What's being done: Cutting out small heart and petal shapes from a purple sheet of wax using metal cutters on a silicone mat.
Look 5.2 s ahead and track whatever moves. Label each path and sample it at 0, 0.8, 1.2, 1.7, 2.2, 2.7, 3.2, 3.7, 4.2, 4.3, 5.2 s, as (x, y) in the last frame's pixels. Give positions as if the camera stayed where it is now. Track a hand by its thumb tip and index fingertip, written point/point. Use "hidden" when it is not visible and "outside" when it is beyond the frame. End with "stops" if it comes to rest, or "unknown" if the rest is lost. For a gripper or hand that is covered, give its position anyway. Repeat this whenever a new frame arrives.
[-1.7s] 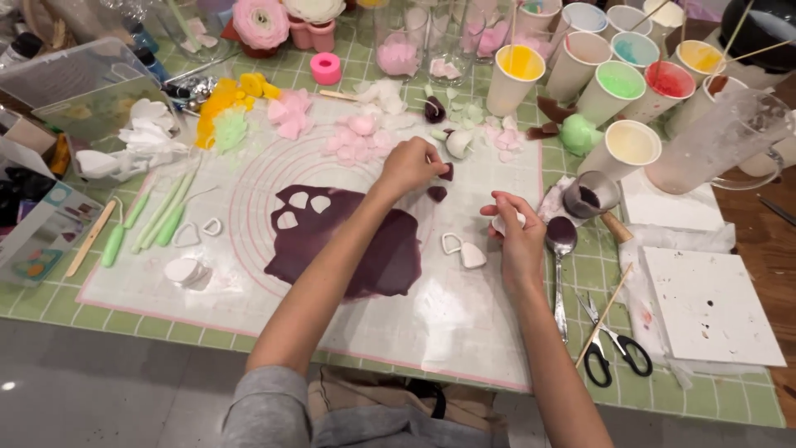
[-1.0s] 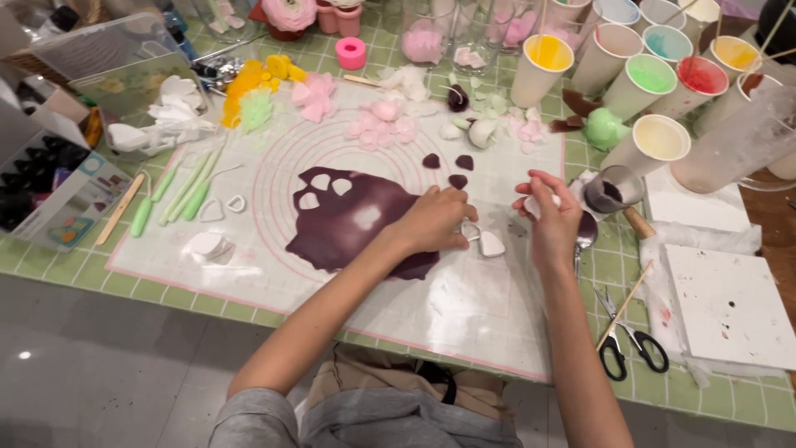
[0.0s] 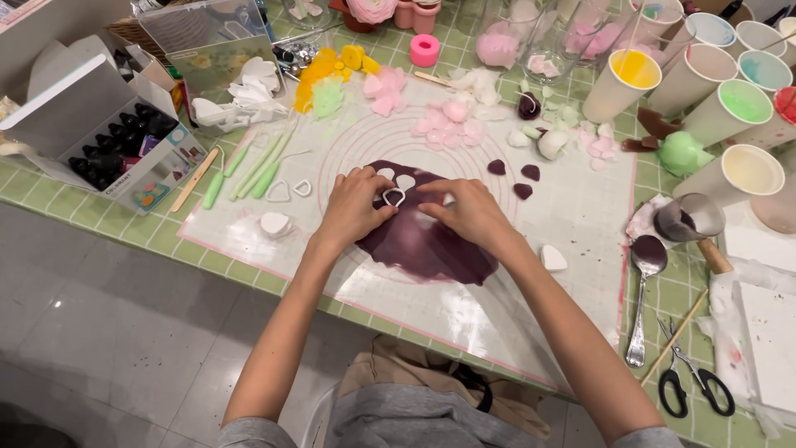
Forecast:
small white petal cutter: (393, 197) (391, 196) (392, 196) (397, 198) (395, 199) (396, 199) (398, 193) (499, 166) (577, 188) (576, 191) (541, 200)
white petal mold, bottom half: (448, 199) hidden hidden hidden (484, 218) (495, 229) (504, 223) (536, 214) (606, 215) (605, 218) (596, 223)
purple wax petal: hidden hidden hidden hidden hidden hidden hidden (495, 165) (571, 187) (569, 192) (576, 190)
left hand: (394, 211)/(391, 190) (394, 210)/(387, 191) (395, 212)/(387, 193) (394, 211)/(392, 196) (394, 213)/(393, 195) (394, 212)/(395, 191) (394, 204)/(396, 184) (493, 170)/(496, 156) (576, 187)/(578, 180) (574, 192)/(575, 185) (535, 198)/(543, 191)
right hand: (422, 209)/(420, 190) (399, 205)/(400, 188) (400, 208)/(401, 191) (406, 208)/(406, 191) (454, 215)/(455, 205) (464, 225)/(464, 214) (475, 218)/(474, 208) (501, 209)/(514, 169) (578, 199)/(579, 176) (576, 203)/(576, 180) (587, 198)/(575, 199)

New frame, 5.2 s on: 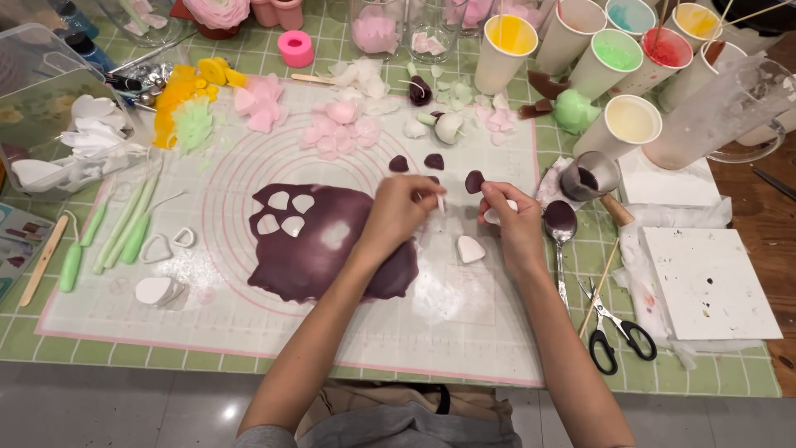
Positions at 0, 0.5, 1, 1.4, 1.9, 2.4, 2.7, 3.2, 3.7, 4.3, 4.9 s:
small white petal cutter: (440, 203) (446, 227) stops
white petal mold, bottom half: (500, 212) (489, 214) (468, 209) (463, 212) (465, 210) (505, 189) (499, 190) (475, 193) (473, 198) (488, 185) (480, 196)
white petal mold, top half: (470, 249) (470, 249) (470, 249) (470, 249) (470, 249) (470, 251) (470, 240) (467, 199) (465, 197) (484, 195) (479, 204)
purple wax petal: (474, 182) (463, 184) (464, 207) (462, 213) (465, 210) (505, 187) (499, 190) hidden hidden hidden hidden
left hand: (436, 199)/(443, 189) (457, 190)/(456, 185) (457, 210)/(457, 205) (459, 210)/(454, 206) (463, 212)/(451, 205) (473, 274)/(470, 237) (465, 258)/(479, 227) (477, 216)/(464, 187) (476, 214)/(462, 185) (480, 213)/(470, 179) (480, 214)/(472, 197)
right hand: (486, 189)/(476, 190) (480, 191)/(469, 193) (489, 188)/(462, 193) (482, 193)/(455, 197) (480, 193)/(451, 197) (528, 177)/(499, 168) (523, 179)/(493, 172) (506, 185)/(468, 177) (500, 186)/(462, 177) (498, 200)/(486, 171) (484, 212)/(476, 189)

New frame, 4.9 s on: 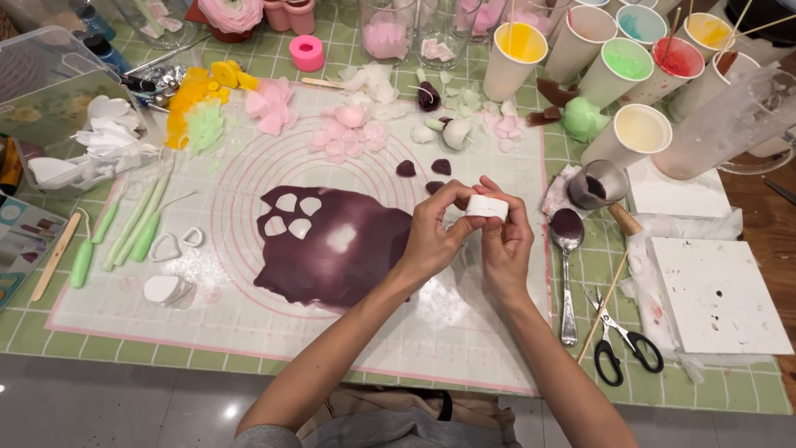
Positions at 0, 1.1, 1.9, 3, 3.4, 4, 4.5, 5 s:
white petal mold, bottom half: (488, 203) (478, 201) (484, 189) (480, 190) (484, 191) (513, 195) (502, 199) (488, 211)
white petal mold, top half: (486, 210) (477, 208) (481, 197) (474, 196) (475, 196) (459, 186) (481, 266) (481, 266)
purple wax petal: hidden hidden hidden hidden hidden (514, 192) (504, 198) (484, 209)
left hand: (487, 220)/(479, 203) (483, 208)/(474, 201) (484, 209)/(484, 178) (472, 198)/(466, 171) (482, 213)/(476, 176) (457, 192)/(461, 182) (464, 196)/(467, 186) (479, 217)/(478, 196)
right hand: (491, 219)/(484, 196) (480, 211)/(478, 192) (501, 201)/(499, 169) (503, 202)/(491, 172) (486, 205)/(484, 177) (539, 192)/(503, 174) (532, 198)/(494, 188) (503, 207)/(479, 204)

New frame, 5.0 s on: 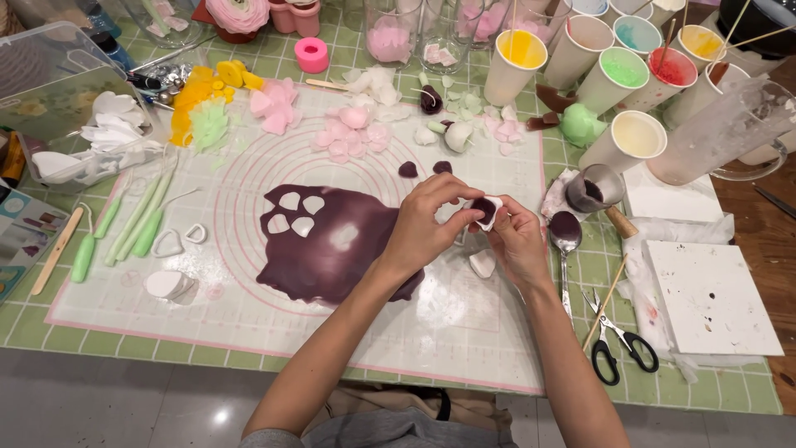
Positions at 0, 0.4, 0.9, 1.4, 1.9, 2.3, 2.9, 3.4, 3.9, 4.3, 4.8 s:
white petal mold, bottom half: (488, 212) (488, 212) (496, 206) (482, 215) (480, 216) (480, 211) (520, 188) (484, 198) (497, 190) (515, 197) (506, 197)
white petal mold, top half: (481, 264) (481, 264) (481, 264) (481, 264) (481, 264) (481, 264) (481, 245) (470, 199) (471, 190) (469, 197) (482, 214)
purple wax petal: (484, 209) (485, 209) (496, 204) (483, 214) (480, 214) (480, 210) (520, 187) (485, 197) (497, 190) (517, 196) (507, 195)
left hand: (480, 216)/(479, 196) (478, 210)/(483, 188) (482, 214)/(491, 193) (477, 208)/(477, 201) (475, 203)/(475, 203) (475, 198)/(474, 195) (480, 264)/(494, 223) (473, 218)/(473, 180) (463, 202)/(469, 169) (464, 209)/(470, 186) (478, 230)/(483, 204)
right hand: (503, 208)/(478, 205) (503, 207)/(477, 201) (516, 201)/(486, 193) (502, 208)/(470, 205) (499, 207)/(470, 207) (501, 205)/(471, 197) (545, 185)/(519, 167) (505, 197)/(480, 183) (514, 196)/(504, 169) (540, 196)/(519, 169) (529, 192)/(504, 173)

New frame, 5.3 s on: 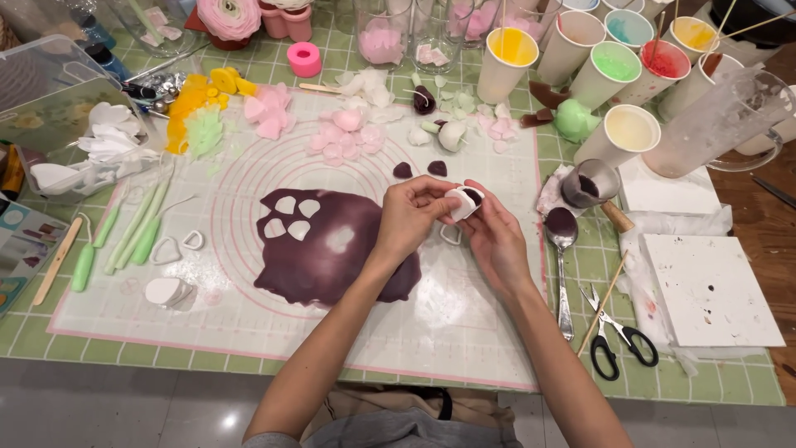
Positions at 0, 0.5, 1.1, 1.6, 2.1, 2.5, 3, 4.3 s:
white petal mold, bottom half: (471, 198) (469, 199) (470, 195) (477, 202) (475, 207) (474, 208) (486, 194) (503, 194)
white petal mold, top half: (459, 205) (464, 207) (469, 203) (476, 208) (474, 214) (473, 214) (481, 199) (475, 270)
purple wax petal: (474, 195) hidden hidden hidden hidden hidden hidden (504, 193)
left hand: (456, 198)/(457, 189) (460, 199)/(458, 196) (469, 203)/(460, 190) (479, 211)/(481, 195) (477, 210)/(479, 200) (477, 210)/(478, 200) (486, 221)/(471, 164) (474, 269)/(480, 238)
right hand: (490, 199)/(466, 184) (494, 197)/(461, 186) (473, 208)/(466, 184) (476, 212)/(472, 194) (475, 211)/(469, 200) (476, 212)/(469, 201) (496, 199)/(486, 177) (524, 193)/(501, 176)

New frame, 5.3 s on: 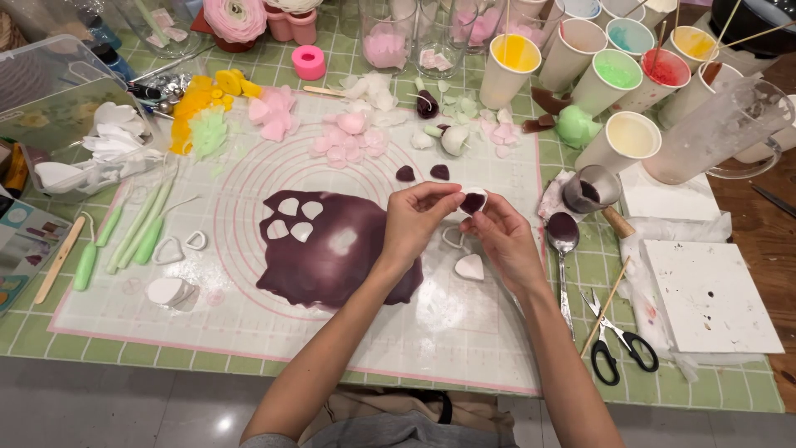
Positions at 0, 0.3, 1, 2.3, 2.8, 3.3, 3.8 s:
white petal mold, bottom half: (473, 200) (466, 203) (468, 205) (469, 213) (497, 224) (489, 224) (555, 212)
purple wax petal: (473, 203) (466, 202) (468, 205) (466, 206) (458, 194) (465, 206) (497, 199)
left hand: (458, 198)/(460, 188) (450, 193)/(457, 189) (454, 195)/(459, 190) (454, 206)/(460, 206) (440, 189)/(451, 192) (459, 198)/(463, 200) (491, 204)/(492, 199)
right hand: (479, 214)/(470, 194) (477, 217)/(470, 198) (474, 216)/(470, 196) (486, 206)/(479, 212) (503, 205)/(485, 199) (478, 211)/(468, 203) (526, 205)/(517, 205)

